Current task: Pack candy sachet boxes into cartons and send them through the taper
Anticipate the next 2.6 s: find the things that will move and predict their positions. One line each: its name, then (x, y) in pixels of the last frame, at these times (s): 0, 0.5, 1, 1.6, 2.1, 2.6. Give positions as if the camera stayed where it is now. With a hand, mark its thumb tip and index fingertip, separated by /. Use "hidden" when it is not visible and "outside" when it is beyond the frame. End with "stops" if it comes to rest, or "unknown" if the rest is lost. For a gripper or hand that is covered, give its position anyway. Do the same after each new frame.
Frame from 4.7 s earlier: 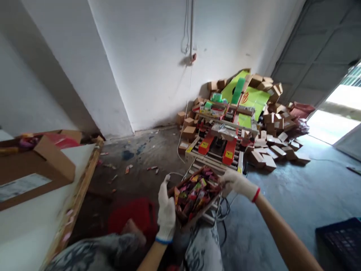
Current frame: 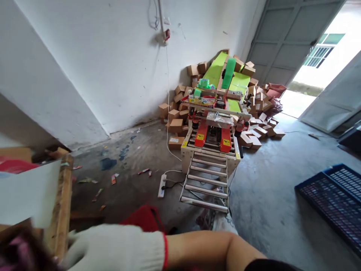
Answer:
brown carton of candy sachets: hidden (206, 176) (218, 176) (215, 175) (220, 177) (219, 176)

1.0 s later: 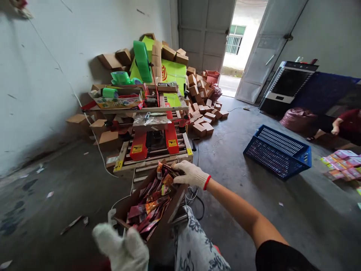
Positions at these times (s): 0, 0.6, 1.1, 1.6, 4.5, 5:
brown carton of candy sachets: (152, 205) (154, 201) (155, 204) (156, 202) (151, 155) (144, 151)
left hand: (144, 222)/(126, 217) (166, 200)/(165, 188) (149, 208)/(134, 199) (150, 208)/(121, 205) (128, 239)/(128, 232) outside
right hand: (174, 182)/(171, 170) (164, 186)/(168, 184) (153, 185)/(158, 180) (145, 198)/(148, 188) (152, 177)/(148, 156) (111, 270)/(104, 252)

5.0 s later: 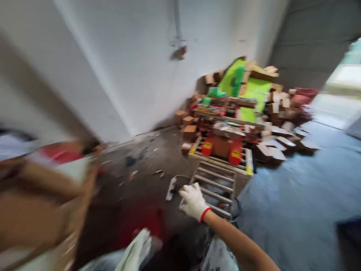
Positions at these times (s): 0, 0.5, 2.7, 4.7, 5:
brown carton of candy sachets: (31, 218) (31, 218) (217, 194) (217, 196) (216, 190)
left hand: (160, 220)/(160, 215) outside (206, 201)/(196, 185) unknown
right hand: (182, 208)/(182, 194) (110, 252)/(110, 240) (233, 184)/(232, 171) (215, 183)/(220, 167) (209, 208)/(216, 181)

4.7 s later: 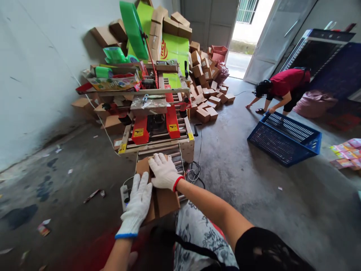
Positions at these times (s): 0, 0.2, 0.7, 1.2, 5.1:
brown carton of candy sachets: (158, 188) (151, 186) (144, 156) (141, 145) hidden
right hand: (150, 179)/(151, 158) (147, 211)/(148, 177) (150, 172)/(146, 153) (104, 245)/(95, 236) (188, 158)/(185, 157)

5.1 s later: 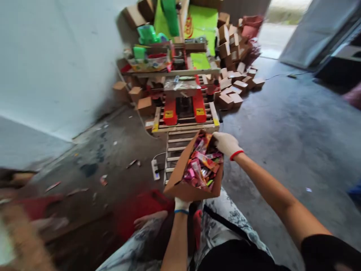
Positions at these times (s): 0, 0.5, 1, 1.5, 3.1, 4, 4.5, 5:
brown carton of candy sachets: (197, 167) (178, 177) (175, 161) (171, 163) (178, 165) (177, 161) hidden hidden
right hand: (216, 141)/(213, 139) (201, 146)/(197, 143) (188, 136)/(192, 134) (178, 150)/(186, 148) (174, 152)/(174, 149) (178, 181)/(176, 162) unknown

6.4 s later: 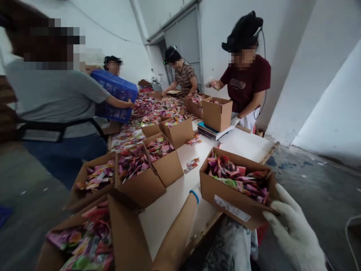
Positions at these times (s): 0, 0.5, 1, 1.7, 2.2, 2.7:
brown carton of candy sachets: (237, 188) outside hidden outside outside outside

